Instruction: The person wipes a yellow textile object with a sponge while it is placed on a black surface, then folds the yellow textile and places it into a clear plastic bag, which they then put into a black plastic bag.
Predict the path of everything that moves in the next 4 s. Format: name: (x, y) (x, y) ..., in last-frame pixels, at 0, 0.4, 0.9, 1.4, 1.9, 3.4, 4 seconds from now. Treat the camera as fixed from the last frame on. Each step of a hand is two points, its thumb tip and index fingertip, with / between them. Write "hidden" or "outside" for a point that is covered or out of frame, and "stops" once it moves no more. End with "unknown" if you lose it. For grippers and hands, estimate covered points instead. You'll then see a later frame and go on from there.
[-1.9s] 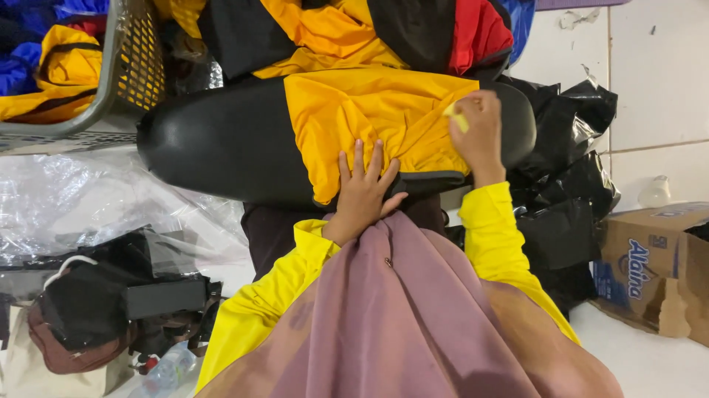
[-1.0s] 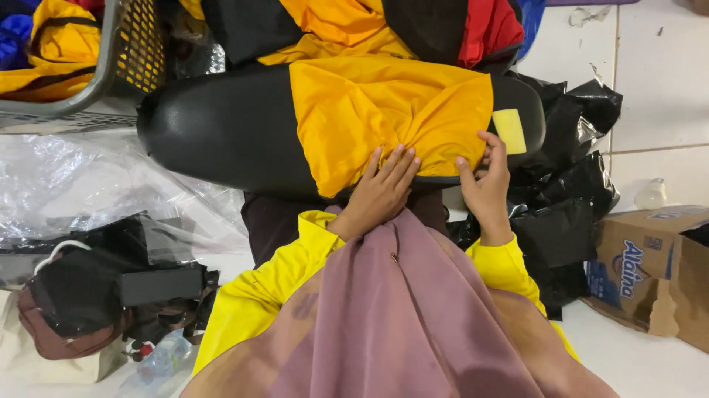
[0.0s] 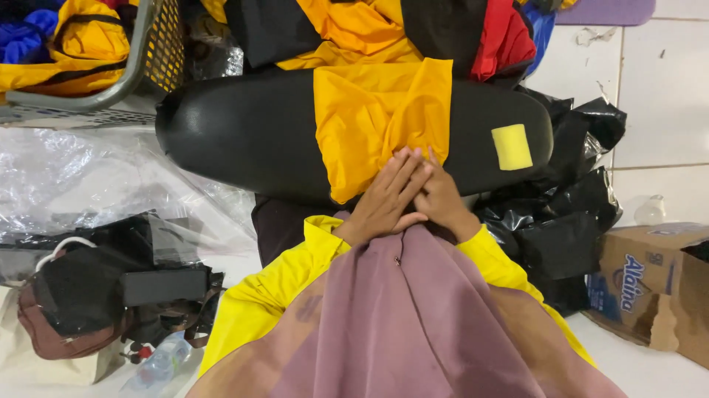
yellow fabric cover: (380, 124) (378, 122) (368, 123) (377, 123) (373, 123) (374, 120) (397, 132)
yellow sponge: (512, 147) (499, 139) (404, 100) (422, 147) (426, 48) (449, 119) (439, 191)
left hand: (432, 215)/(438, 171) (425, 211)/(432, 167) (413, 208)/(423, 165) (412, 207)/(424, 165) (411, 206)/(421, 165) (426, 204)/(417, 163) (421, 201)/(419, 182)
right hand: (404, 180)/(400, 157) (485, 147)/(505, 121) (400, 97)/(399, 89) (416, 146)/(418, 132) (416, 55)/(428, 45) (444, 110)/(455, 119) (428, 183)/(429, 179)

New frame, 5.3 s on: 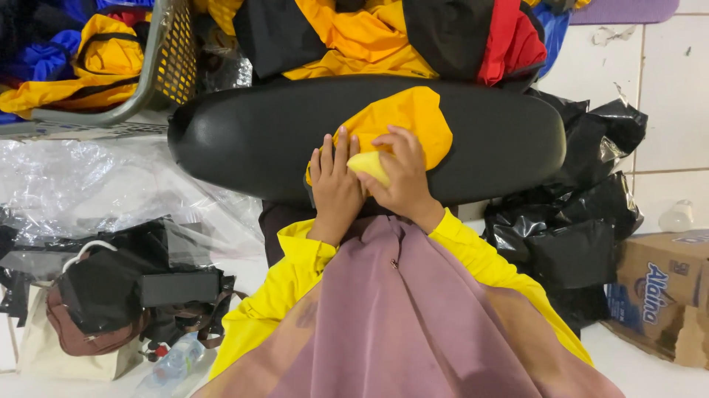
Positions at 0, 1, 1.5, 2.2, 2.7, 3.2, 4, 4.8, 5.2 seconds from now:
yellow fabric cover: (388, 135) (390, 139) (392, 144) (396, 126) (394, 172) (379, 171) (400, 168) (399, 160) (397, 172)
yellow sponge: (368, 167) (430, 94) (458, 124) (426, 159) (410, 185) (396, 209) (454, 173) (383, 176) (442, 130)
left hand: (364, 165)/(356, 136) (365, 165)/(358, 140) (364, 167)/(360, 143) (398, 174)/(374, 126) (385, 194)/(386, 152) (355, 192)/(357, 196) (407, 175)/(405, 139) (377, 166)/(370, 131) (384, 166)/(374, 133)
right hand: (360, 170)/(381, 163) (418, 101)/(433, 102) (448, 129)/(464, 139) (429, 151)/(417, 151) (406, 201)/(423, 164) (385, 217)/(403, 209) (447, 174)/(460, 177) (378, 175)/(385, 159) (434, 130)/(448, 121)

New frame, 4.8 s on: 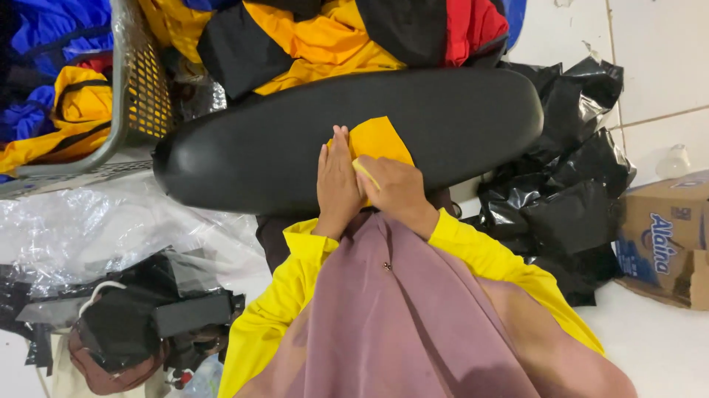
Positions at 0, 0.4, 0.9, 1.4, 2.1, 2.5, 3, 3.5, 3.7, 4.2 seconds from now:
yellow fabric cover: (374, 153) (376, 165) (379, 164) (402, 150) (362, 165) (361, 167) (367, 169) (357, 172) (349, 176) (348, 175)
yellow sponge: (364, 171) (416, 116) (414, 139) (427, 136) (371, 146) (382, 156) (434, 134) (440, 139) stops
left hand: (355, 162)/(340, 129) (362, 161)/(346, 130) (372, 159)/(353, 121) (379, 167)/(388, 151) (377, 205)/(391, 182) (383, 203)/(392, 178) (376, 212)/(391, 179) (422, 345)/(454, 319) outside/(436, 366) (185, 234)/(161, 229)
right hand: (357, 171)/(361, 154) (405, 117)/(418, 106) (407, 141)/(416, 131) (417, 145)/(429, 125) (362, 145)/(367, 131) (374, 150)/(379, 132) (412, 143)/(422, 107) (353, 172)/(345, 144) (347, 194)/(339, 168) (352, 217)/(323, 178)

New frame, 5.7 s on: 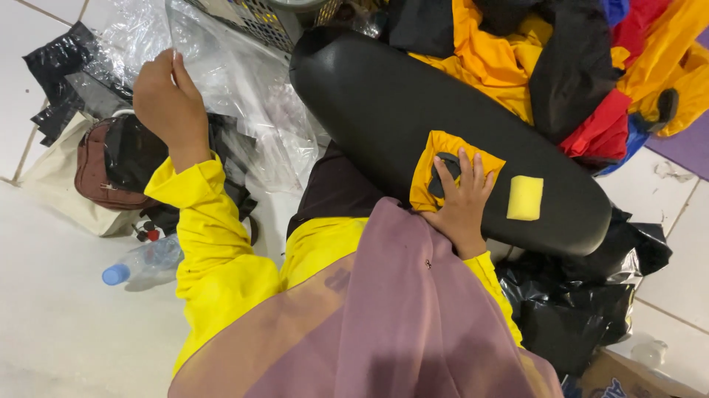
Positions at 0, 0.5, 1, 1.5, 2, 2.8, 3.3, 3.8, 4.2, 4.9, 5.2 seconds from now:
yellow fabric cover: (449, 171) (452, 171) (447, 166) (448, 166) (452, 174) (493, 169) (443, 196) (444, 174) (456, 168) (424, 130) (425, 124)
clear plastic bag: (233, 94) (232, 96) (225, 89) (187, 47) (415, 35) (405, 81) (393, 85) (425, 80) (420, 88) (412, 92) (413, 92)
left hand: (178, 58)/(178, 52) (294, 128)/(290, 113) (217, 95)/(209, 78) (205, 32)/(208, 28) (425, 66)/(428, 78) (432, 140)/(466, 121) (436, 156)/(457, 136) (421, 168)/(414, 158) (415, 173)/(401, 160) (405, 183)/(399, 179) (411, 185)/(402, 189)
right hand: (414, 203)/(437, 159) (420, 208)/(439, 160) (416, 202)/(434, 155) (411, 198)/(435, 155) (418, 203)/(436, 160) (522, 193)/(553, 179) (468, 199)/(459, 172) (473, 183)/(474, 155) (428, 219)/(445, 180) (416, 174)/(415, 143) (423, 175)/(409, 155)

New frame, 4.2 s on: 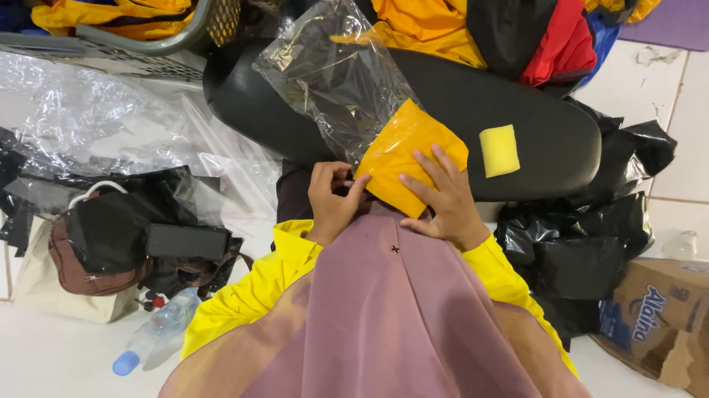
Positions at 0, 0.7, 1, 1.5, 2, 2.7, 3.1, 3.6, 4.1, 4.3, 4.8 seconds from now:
yellow fabric cover: (408, 157) (363, 128) (360, 124) (320, 60) (322, 60) (329, 52) (393, 186) (452, 81) (403, 115) (398, 129) (399, 144)
clear plastic bag: (338, 91) (333, 96) (333, 97) (328, 85) (339, 80) (350, 89) (424, 150) (451, 128) (400, 143) stops
left hand: (369, 176)/(350, 168) (364, 188)/(356, 186) (369, 190)/(362, 197) (361, 189)/(361, 196) (343, 151)/(333, 128) (337, 138)/(351, 135) (365, 129)/(372, 127) (366, 124)/(381, 133) (350, 170)/(358, 155) (351, 169)/(356, 163) (346, 149)/(341, 128)
right hand: (398, 218)/(400, 174) (373, 173)/(357, 147) (378, 176)/(354, 162) (327, 132)/(310, 92) (337, 166)/(323, 124) (421, 120)/(430, 94) (463, 201)/(544, 78) (479, 182)/(494, 176) (435, 188)/(431, 179) (448, 182)/(436, 176) (442, 166)/(451, 150)

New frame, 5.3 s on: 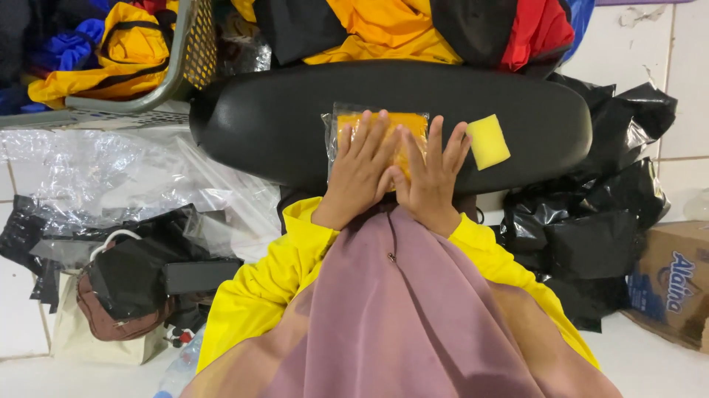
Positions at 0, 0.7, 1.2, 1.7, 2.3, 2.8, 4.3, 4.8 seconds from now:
yellow fabric cover: (383, 146) (376, 151) (374, 148) (372, 153) (369, 153) (372, 154) (397, 176) (405, 175)
clear plastic bag: (383, 146) (376, 151) (374, 148) (369, 153) (366, 153) (370, 154) (393, 172) (405, 170)
black plastic bag: (128, 279) (128, 279) (128, 279) (128, 279) (128, 279) (126, 279) (265, 194) (329, 215)
left hand: (397, 163)/(401, 129) (385, 167)/(380, 130) (382, 159)/(377, 127) (379, 162)/(375, 128) (268, 197)/(244, 183) (156, 252)/(148, 252) (229, 162)/(201, 147) (338, 202)/(327, 191)
right hand: (394, 165)/(404, 126) (383, 148)/(391, 113) (380, 145)/(386, 113) (379, 130)/(384, 105) (352, 152)/(352, 114) (350, 151)/(351, 115) (402, 169)/(423, 142) (400, 166)/(420, 147)

